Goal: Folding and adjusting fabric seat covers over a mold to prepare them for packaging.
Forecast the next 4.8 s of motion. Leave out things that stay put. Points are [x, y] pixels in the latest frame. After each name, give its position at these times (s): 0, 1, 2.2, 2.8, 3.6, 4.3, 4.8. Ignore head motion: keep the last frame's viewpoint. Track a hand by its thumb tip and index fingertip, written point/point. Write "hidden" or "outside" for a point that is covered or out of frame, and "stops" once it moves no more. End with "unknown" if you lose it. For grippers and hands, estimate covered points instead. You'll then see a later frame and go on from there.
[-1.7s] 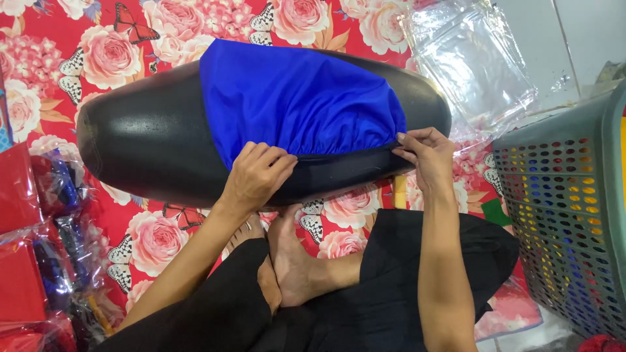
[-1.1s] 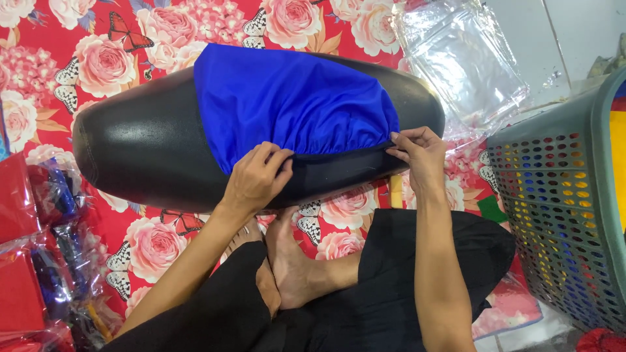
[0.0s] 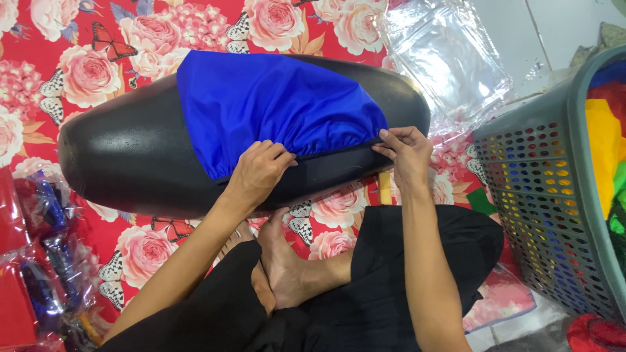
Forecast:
blue fabric seat cover: [274, 110] [280, 111] [272, 110] [287, 115] [296, 143] [296, 145] [286, 148]
left hand: [296, 157]/[291, 159] [198, 57]/[191, 70] [215, 172]/[208, 185] [216, 156]/[207, 155] [212, 149]/[209, 125] [290, 239]/[298, 227] [275, 228]/[282, 223]
right hand: [381, 131]/[390, 133] [376, 133]/[388, 132] [378, 131]/[391, 132] [393, 158]/[402, 160] [301, 253]/[311, 232] [294, 269]/[343, 220] [331, 212]/[302, 206]

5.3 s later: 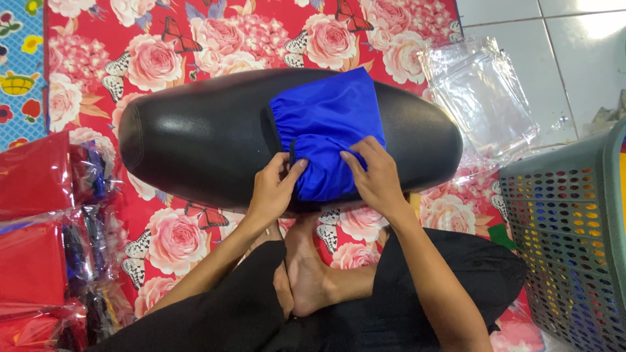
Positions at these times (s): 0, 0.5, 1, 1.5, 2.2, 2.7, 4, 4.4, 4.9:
blue fabric seat cover: [329, 132] [328, 129] [327, 121] [335, 124] [326, 128] [328, 131] [320, 142] [329, 144] [328, 143]
left hand: [305, 164]/[299, 164] [301, 150]/[290, 156] [324, 178]/[330, 151] [321, 189]/[322, 160] [318, 190]/[316, 156] [308, 215]/[312, 167] [291, 119]/[272, 132] [324, 131]/[313, 119] [325, 153]/[311, 120]
right hand: [342, 152]/[348, 156] [338, 144]/[343, 149] [333, 152]/[342, 148] [303, 183]/[301, 153] [308, 196]/[315, 151] [324, 218]/[323, 156] [362, 116]/[362, 129] [353, 118]/[361, 127] [358, 116]/[367, 119]

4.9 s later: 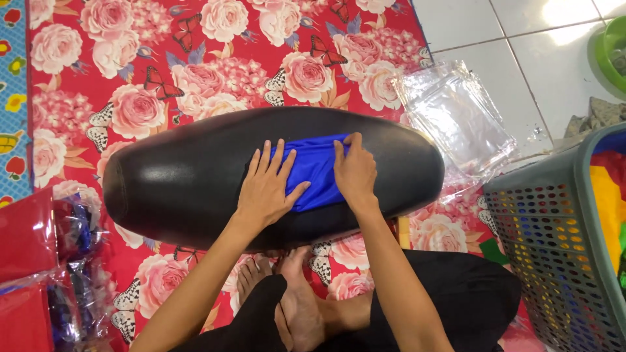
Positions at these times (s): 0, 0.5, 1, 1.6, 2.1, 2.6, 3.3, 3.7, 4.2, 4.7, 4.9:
blue fabric seat cover: [311, 172] [323, 170] [312, 170] [306, 165] [318, 160] [305, 168] [314, 168] stops
left hand: [308, 183]/[293, 151] [310, 183]/[296, 149] [309, 181]/[287, 145] [308, 179]/[273, 145] [299, 186]/[273, 145] [306, 185]/[270, 145] [302, 176]/[270, 146] [302, 174]/[270, 145] [299, 173]/[271, 148] [301, 167]/[274, 136] [303, 169]/[280, 151]
right hand: [338, 144]/[347, 146] [353, 135]/[355, 144] [327, 152]/[341, 151] [338, 139]/[347, 142] [290, 183]/[291, 167] [315, 170]/[326, 142] [358, 186]/[359, 182] [348, 192]/[358, 185] [345, 193]/[361, 185] [350, 188]/[361, 183] [351, 188]/[362, 183]

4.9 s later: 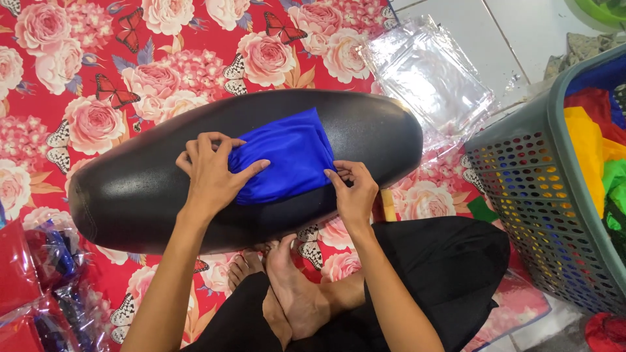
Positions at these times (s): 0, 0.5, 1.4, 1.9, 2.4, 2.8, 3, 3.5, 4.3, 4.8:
left hand: [269, 162]/[242, 146] [267, 196]/[246, 171] [286, 209]/[282, 211] [268, 155]/[252, 146] [263, 138]/[246, 126] [295, 184]/[254, 138] [295, 186]/[255, 138] [297, 185]/[257, 135] [289, 188]/[256, 137] [272, 162]/[247, 138]
right hand: [324, 172]/[335, 165] [332, 170]/[333, 169] [334, 179]/[331, 171] [333, 168]/[335, 158] [324, 154]/[327, 162] [331, 154]/[335, 159] [330, 155]/[334, 154] [302, 121]/[316, 129] [262, 166]/[260, 134] [277, 155]/[280, 118]

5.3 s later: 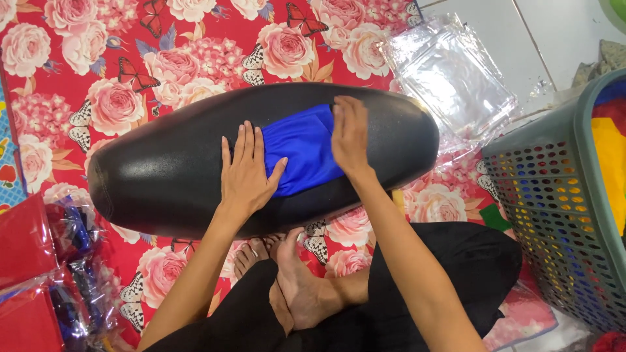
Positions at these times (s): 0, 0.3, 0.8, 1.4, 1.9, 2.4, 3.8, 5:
blue fabric seat cover: [296, 151] [301, 150] [301, 150] [289, 155] [287, 156] [286, 156] [270, 145] [277, 156]
left hand: [285, 159]/[259, 130] [286, 159]/[259, 130] [286, 160]/[259, 131] [280, 157]/[255, 130] [260, 156]/[253, 138] [256, 161]/[247, 147] [317, 198]/[323, 192] [276, 198]/[270, 192]
right hand: [338, 108]/[332, 98] [330, 111]/[323, 98] [337, 97]/[331, 88] [287, 148]/[288, 113] [293, 149]/[294, 115] [293, 148]/[291, 115] [322, 161]/[321, 178] [306, 179]/[301, 175]

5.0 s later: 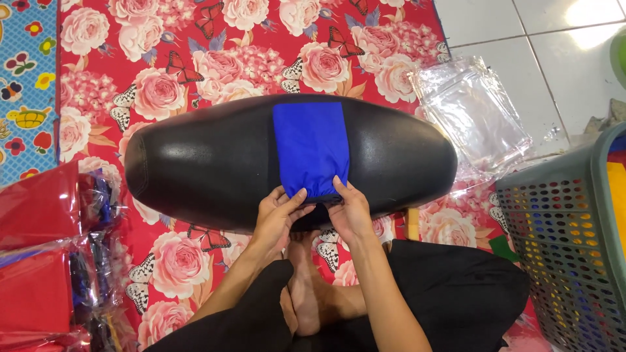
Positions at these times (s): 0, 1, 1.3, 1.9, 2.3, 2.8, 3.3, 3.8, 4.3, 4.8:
blue fabric seat cover: [311, 152] [321, 154] [321, 152] [324, 155] [322, 152] [322, 153] [324, 148] [317, 149] stops
left hand: [305, 189]/[297, 185] [284, 121]/[284, 117] [285, 116]/[284, 114] [281, 117]/[285, 116] [281, 124]/[280, 122] [278, 122]/[273, 128] [287, 104]/[281, 113] [286, 105]/[281, 105] [320, 129]/[320, 112] [324, 137]/[319, 110]
right hand: [335, 177]/[330, 173] [351, 177]/[347, 173] [357, 174]/[351, 174] [344, 179]/[364, 174] [345, 179]/[363, 176] [346, 178]/[364, 176] [343, 172]/[362, 174] [340, 177]/[348, 182] [342, 179]/[348, 183] [312, 170]/[326, 151]

